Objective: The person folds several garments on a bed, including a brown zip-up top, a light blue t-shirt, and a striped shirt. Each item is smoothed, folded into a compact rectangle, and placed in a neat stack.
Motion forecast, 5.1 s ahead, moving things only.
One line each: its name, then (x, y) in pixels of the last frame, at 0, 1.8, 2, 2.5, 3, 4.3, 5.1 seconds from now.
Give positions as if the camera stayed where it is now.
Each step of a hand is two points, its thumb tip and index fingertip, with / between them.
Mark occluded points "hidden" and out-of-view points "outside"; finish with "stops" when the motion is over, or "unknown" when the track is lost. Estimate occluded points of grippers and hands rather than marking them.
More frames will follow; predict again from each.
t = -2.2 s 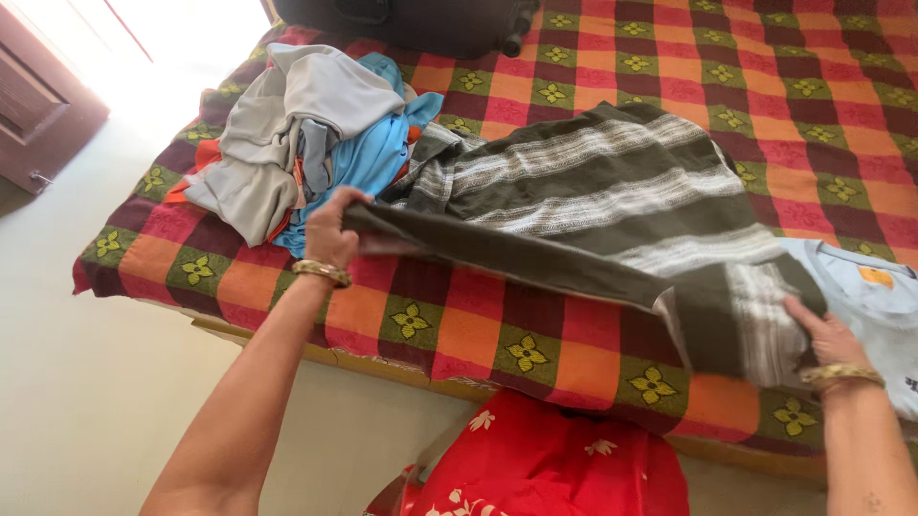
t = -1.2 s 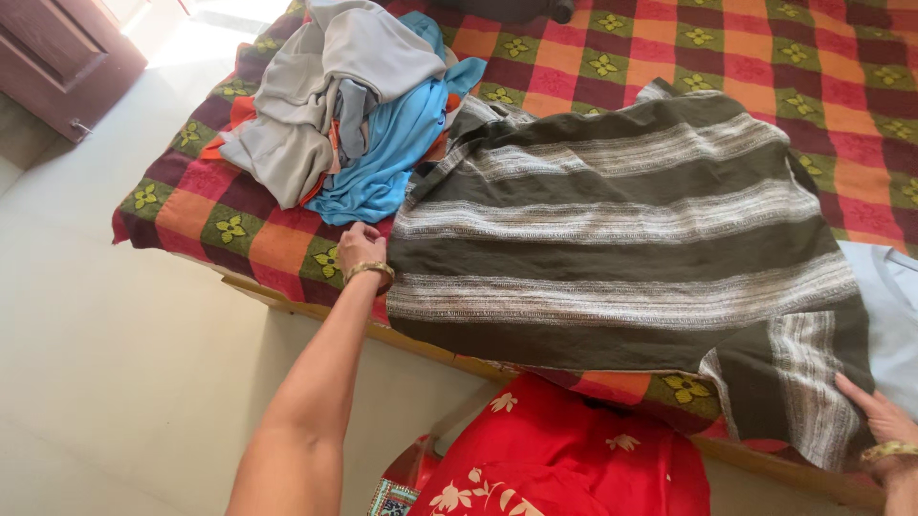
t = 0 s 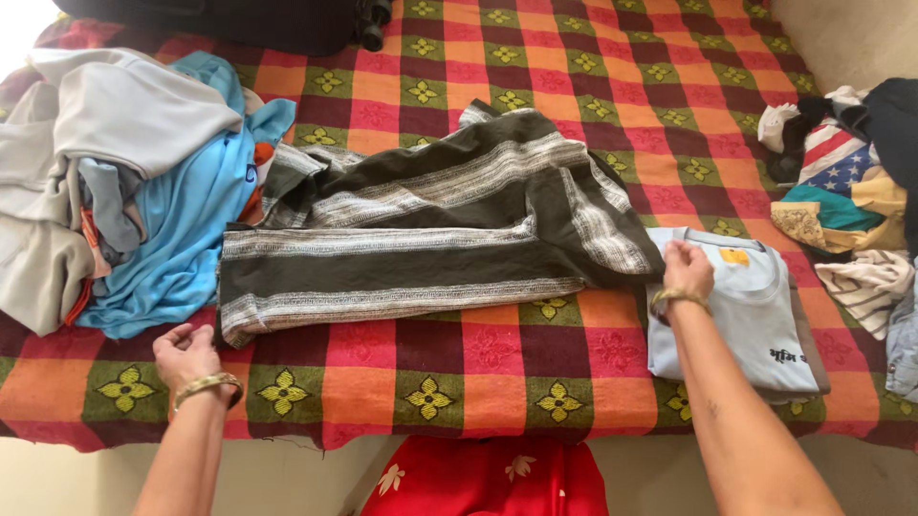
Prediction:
olive and white striped shirt: (445, 229) (464, 223) (430, 234) (395, 281) (420, 291) (416, 274) (348, 262)
left hand: (210, 323)/(192, 326) (219, 293)/(207, 312) (250, 288)/(209, 286) (162, 316)/(133, 295) (224, 329)/(198, 303) (218, 298)/(213, 272) (169, 350)/(187, 328)

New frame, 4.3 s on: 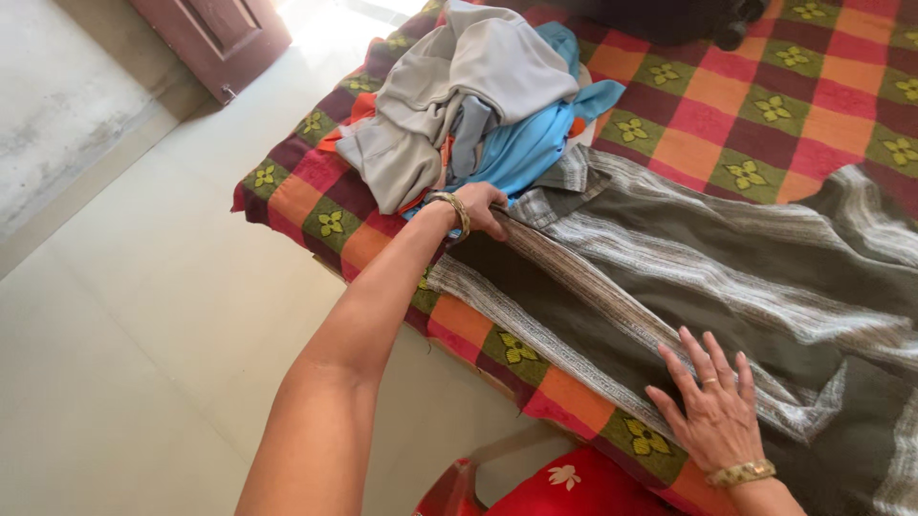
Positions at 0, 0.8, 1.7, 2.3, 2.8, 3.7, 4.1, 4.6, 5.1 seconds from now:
olive and white striped shirt: (703, 308) (640, 264) (683, 313) (680, 307) (667, 303) (709, 320) (699, 311) (696, 321) (678, 301)
left hand: (497, 240)/(500, 216) (451, 263)/(465, 252) (442, 252)/(427, 247) (657, 342)/(660, 334) (886, 409)/(884, 383) outside (776, 465)/(841, 439) (780, 410)/(789, 417) (668, 413)/(710, 398)
right hand: (648, 390)/(661, 340) (524, 183)/(533, 185) (524, 338)/(533, 298) outside outside outside/(900, 483) outside outside outside

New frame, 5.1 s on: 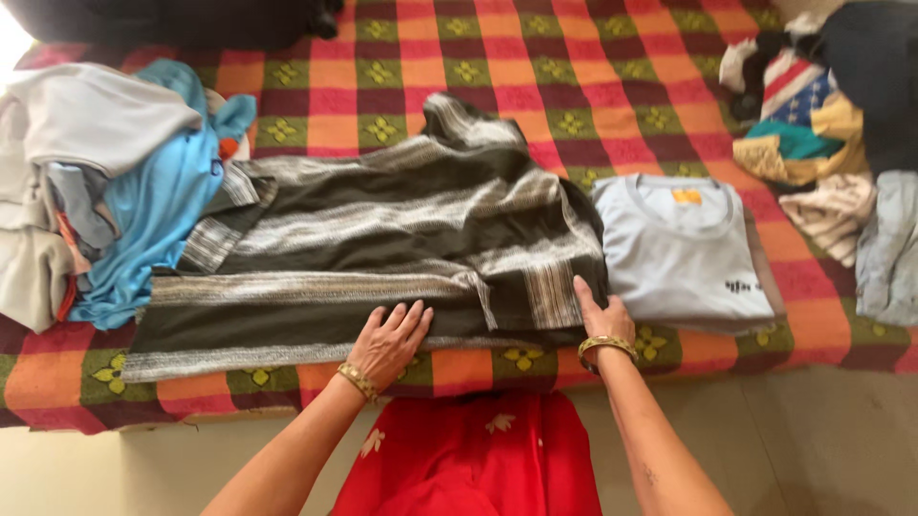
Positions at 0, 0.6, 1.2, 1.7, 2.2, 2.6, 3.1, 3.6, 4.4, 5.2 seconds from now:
olive and white striped shirt: (380, 251) (383, 261) (395, 280) (422, 273) (408, 255) (399, 265) (429, 257) (420, 254) (423, 290) (445, 287)
left hand: (413, 338)/(431, 308) (413, 359)/(427, 325) (415, 356)/(419, 328) (408, 353)/(411, 330) (292, 255)/(280, 229) (231, 224)/(197, 183) (266, 222)/(246, 197) (229, 189)/(221, 184) (154, 274)/(163, 258) (233, 216)/(230, 218)
right hand: (581, 281)/(611, 297) (617, 297)/(632, 302) (570, 188)/(581, 194) (576, 206)/(583, 201) (501, 233)/(492, 205) (532, 169)/(544, 156) (490, 130)/(514, 111) (518, 99)/(534, 86) (611, 259)/(603, 250) (580, 203)/(602, 205)

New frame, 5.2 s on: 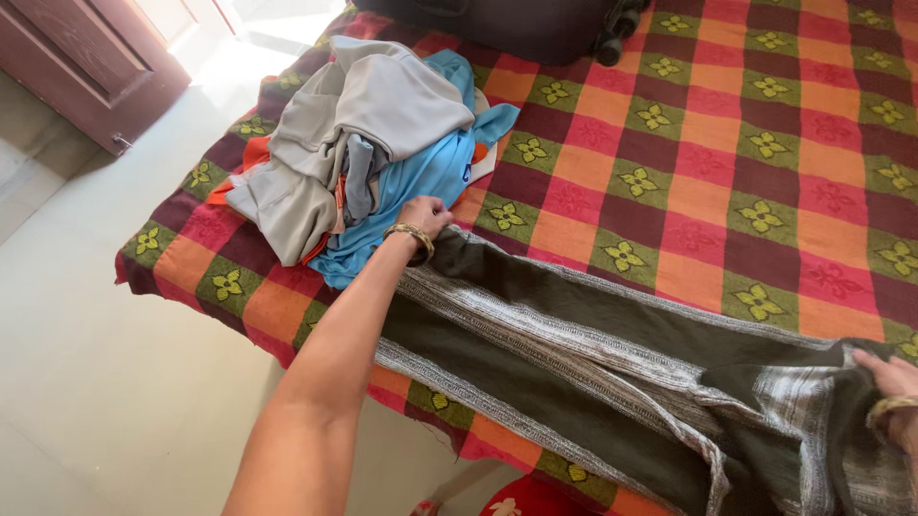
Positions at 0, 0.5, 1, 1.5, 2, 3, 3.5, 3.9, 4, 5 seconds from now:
olive and white striped shirt: (624, 373) (627, 371) (559, 351) (560, 356) (579, 360) (562, 358) (567, 363) (568, 363) (565, 363) (614, 391)
left hand: (445, 214)/(440, 213) (407, 206)/(404, 199) (440, 267)/(447, 247) (691, 394)/(733, 384) (726, 460)/(750, 450) (723, 410)/(723, 393) (704, 349)/(695, 339) (691, 382)/(670, 355) (689, 383)/(666, 351) (454, 280)/(463, 270)
right hand: (843, 350)/(872, 362) (822, 324)/(815, 337) (867, 400)/(892, 366) (906, 377)/(909, 340) (889, 455)/(836, 415) (889, 461)/(876, 452) (848, 397)/(847, 401) (841, 472)/(839, 465) (829, 453)/(826, 455) (784, 368)/(791, 338)

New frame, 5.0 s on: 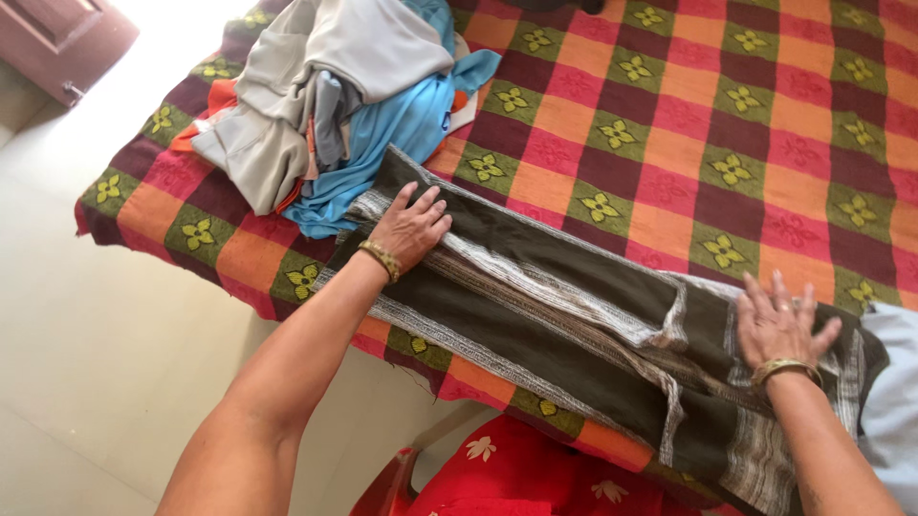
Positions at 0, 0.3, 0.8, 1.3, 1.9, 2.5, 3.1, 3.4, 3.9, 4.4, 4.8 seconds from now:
olive and white striped shirt: (588, 330) (584, 315) (582, 309) (597, 322) (644, 348) (653, 362) (632, 352) (639, 356) (652, 351) (646, 344) (641, 356)
left hand: (435, 227)/(443, 217) (378, 228)/(387, 217) (356, 220)/(338, 226) (415, 235)/(394, 220) (561, 304)/(563, 291) (570, 321)/(573, 291) (555, 273)/(552, 267) (532, 247)/(541, 253) (521, 235)/(530, 237) (545, 237)/(546, 228) (583, 275)/(591, 261)
right hand: (743, 303)/(751, 277) (756, 298)/(772, 278) (511, 263)/(524, 223) (431, 251)/(425, 229) (661, 325)/(608, 308) (617, 318)/(607, 302) (617, 313)/(610, 301) (600, 282)/(601, 281) (634, 247)/(626, 265) (592, 266)/(587, 261) (607, 269)/(611, 243)

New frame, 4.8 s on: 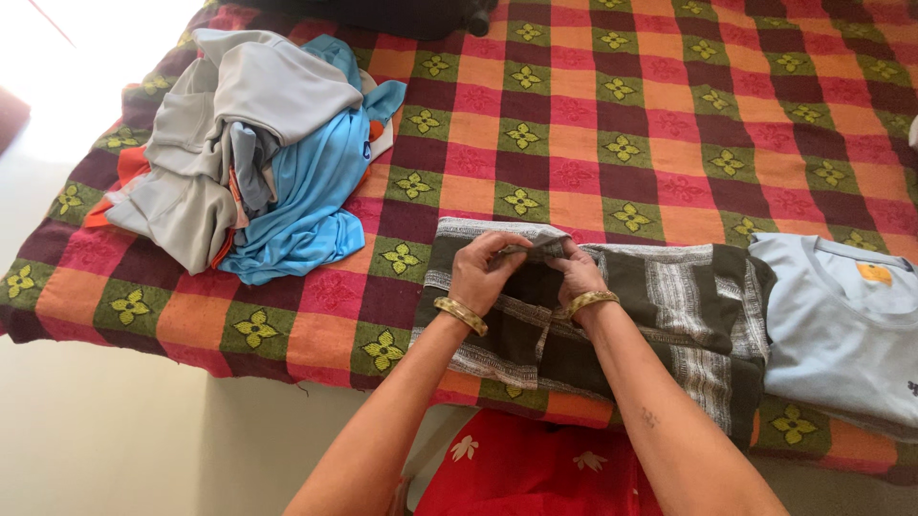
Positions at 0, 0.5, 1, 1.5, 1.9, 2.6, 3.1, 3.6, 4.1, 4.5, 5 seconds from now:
olive and white striped shirt: (591, 322) (589, 314) (595, 313) (594, 316) (625, 312) (667, 316) (672, 318) (657, 239) (593, 284) (603, 299) (601, 302)
left hand: (523, 260)/(527, 246) (540, 367)/(525, 343) (554, 361)/(566, 351) (444, 288)/(423, 271) (530, 251)/(513, 234) (614, 294)/(608, 278) (648, 299)/(618, 276) (667, 327)/(689, 314) (562, 347)/(591, 327) (582, 353)/(584, 329) (529, 285)/(507, 264)
right hand: (546, 255)/(545, 232) (558, 257)/(566, 227) (571, 240)/(579, 220) (508, 296)/(528, 255) (590, 265)/(573, 248) (732, 333)/(754, 293) (720, 354)/(726, 308) (707, 271)/(673, 261) (643, 391)/(649, 366) (689, 361)/(676, 341) (676, 314)/(710, 285)

